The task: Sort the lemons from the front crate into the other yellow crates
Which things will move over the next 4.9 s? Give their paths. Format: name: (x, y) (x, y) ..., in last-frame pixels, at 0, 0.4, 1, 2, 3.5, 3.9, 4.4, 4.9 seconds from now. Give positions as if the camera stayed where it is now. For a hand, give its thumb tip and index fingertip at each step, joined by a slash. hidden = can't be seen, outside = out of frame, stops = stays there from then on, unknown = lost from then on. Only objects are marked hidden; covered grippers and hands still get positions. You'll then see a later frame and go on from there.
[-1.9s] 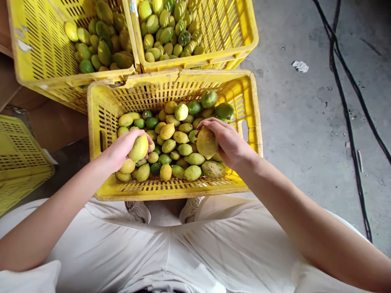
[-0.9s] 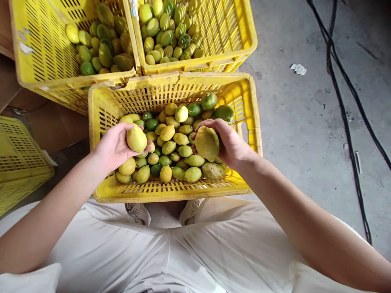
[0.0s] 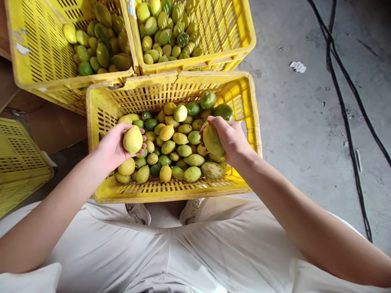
smooth yellow lemon: (133, 140) (132, 137) (132, 139) (133, 138) (132, 134) (142, 127) (135, 133) (135, 138)
large bumpy yellow-green lemon: (213, 140) (214, 130) (211, 133) (228, 125) (229, 118) (214, 118) (215, 125) (207, 130)
left hand: (133, 128)/(144, 127) (129, 128)/(135, 124) (135, 128)/(136, 127) (137, 127)/(136, 124) (143, 126)/(140, 124) (138, 119)/(140, 117) (134, 119)/(139, 120) (149, 127)/(146, 127)
right hand: (203, 115)/(209, 130) (209, 110)/(210, 119) (204, 119)/(201, 120) (217, 114)/(218, 118) (229, 101)/(222, 99) (231, 110)/(216, 103) (209, 120)/(206, 116) (201, 129)/(199, 126)

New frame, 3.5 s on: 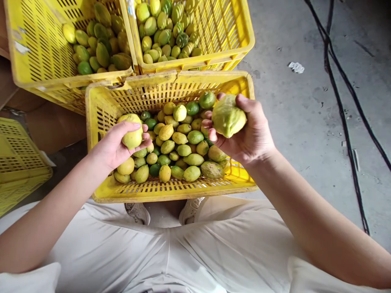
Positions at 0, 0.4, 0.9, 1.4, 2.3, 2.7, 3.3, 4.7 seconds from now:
smooth yellow lemon: (131, 133) (141, 126) (135, 131) (135, 137) (150, 136) (141, 140) (135, 136) (131, 147)
large bumpy yellow-green lemon: (229, 116) (213, 116) (214, 123) (206, 127) (200, 129) (203, 133) (205, 126) (198, 132)
left hand: (143, 124)/(140, 122) (138, 118)/(140, 115) (134, 118)/(138, 118) (149, 126)/(145, 126) (146, 130)/(155, 121) (151, 131)/(151, 128) (144, 131)/(140, 123) (137, 127)/(138, 135)
right hand: (228, 99)/(222, 98) (230, 109)/(215, 101) (208, 119)/(206, 114) (200, 127)/(199, 125) (201, 124)/(195, 119) (199, 127)/(195, 123) (213, 117)/(200, 115) (194, 116)/(190, 120)

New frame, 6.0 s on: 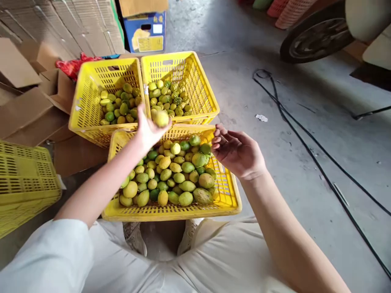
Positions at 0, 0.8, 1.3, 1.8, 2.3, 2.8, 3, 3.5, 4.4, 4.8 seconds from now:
small yellow lemon: (162, 198) (158, 196) (155, 194) (148, 161) (141, 155) (144, 145) (147, 147) (148, 152) (150, 154) (152, 157)
large scarred green lemon: (202, 196) (202, 196) (197, 189) (189, 180) (195, 155) (191, 148) (187, 148) (190, 153) (190, 150) (188, 156)
left hand: (142, 103)/(157, 110) (167, 204)/(170, 193) (159, 185)/(155, 183) (151, 159)/(152, 151) (144, 141)/(145, 145) (151, 139)/(148, 140) (145, 139)/(152, 140) (157, 142)/(150, 143) (148, 143)/(153, 145) (152, 151)/(155, 148)
right hand: (225, 132)/(220, 126) (208, 198)/(202, 192) (200, 191)/(197, 192) (192, 178)/(183, 175) (201, 141)/(188, 145) (195, 134)/(184, 141) (188, 139)/(185, 142) (192, 140)/(184, 145) (188, 142)/(184, 143) (192, 140)/(183, 143)

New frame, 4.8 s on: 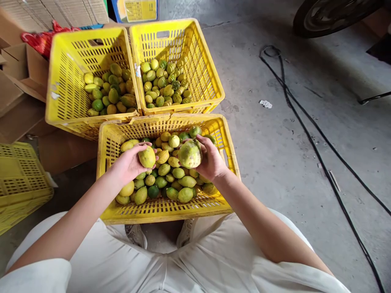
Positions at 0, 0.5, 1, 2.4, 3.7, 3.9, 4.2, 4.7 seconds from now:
small yellow lemon: (147, 156) (146, 162) (128, 150) (133, 143) (133, 153) (135, 156) (136, 157) (138, 156)
large scarred green lemon: (190, 155) (202, 155) (199, 159) (206, 144) (203, 157) (203, 154) (197, 152) (197, 150)
left hand: (147, 148)/(150, 144) (147, 153)/(150, 151) (127, 144)/(128, 138) (128, 136)/(135, 130) (129, 140)/(139, 140) (132, 147)/(137, 143) (140, 146)/(139, 146) (140, 148)/(141, 147)
right hand: (194, 135)/(183, 138) (204, 138)/(197, 141) (201, 143)/(196, 147) (211, 130)/(202, 130) (202, 142)/(205, 145) (204, 140)/(204, 143) (198, 139)/(197, 141) (200, 139)/(201, 139)

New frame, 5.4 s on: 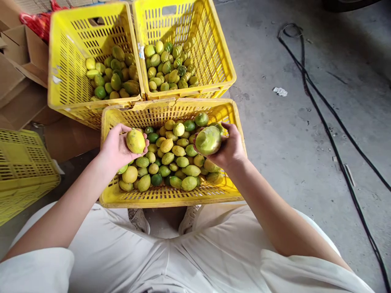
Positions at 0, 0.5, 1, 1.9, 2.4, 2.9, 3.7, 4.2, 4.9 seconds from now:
small yellow lemon: (136, 141) (138, 144) (135, 140) (141, 144) (141, 149) (121, 144) (131, 148) (123, 148) (121, 138)
large scarred green lemon: (208, 140) (216, 141) (210, 140) (197, 143) (195, 140) (210, 135) (214, 134) (220, 136) (209, 139)
left hand: (133, 129)/(137, 127) (138, 133)/(140, 131) (135, 133)/(137, 127) (150, 131)/(151, 129) (151, 134)/(150, 138) (124, 131)/(130, 136) (133, 136)/(137, 133) (130, 138)/(126, 133) (127, 122)/(128, 126)
right hand: (216, 122)/(208, 126) (220, 125)/(217, 128) (214, 129)/(213, 128) (190, 145)/(192, 132) (202, 129)/(199, 128) (219, 122)/(211, 122) (222, 119)/(211, 122) (224, 116)/(216, 122) (212, 122)/(207, 126)

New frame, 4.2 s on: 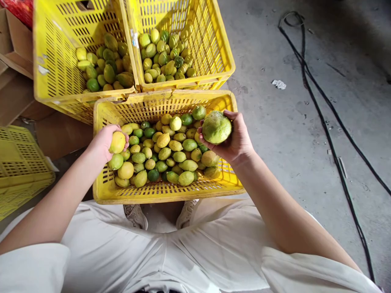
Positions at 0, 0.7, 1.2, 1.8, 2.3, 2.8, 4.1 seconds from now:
small yellow lemon: (117, 142) (114, 132) (116, 130) (120, 133) (118, 139) (112, 137) (111, 131)
large scarred green lemon: (217, 129) (206, 132) (209, 125) (206, 127) (202, 129) (207, 126) (198, 136)
left hand: (123, 132)/(119, 127) (119, 115)/(121, 120) (122, 116)/(120, 118) (124, 123)/(126, 118) (123, 125)/(130, 120) (111, 121)/(120, 121) (114, 114)/(115, 116)
right hand: (221, 107)/(214, 114) (209, 113)/(204, 118) (213, 110)/(210, 114) (212, 114)/(206, 113) (209, 116)/(205, 116) (220, 110)/(214, 114) (204, 119)/(192, 123)

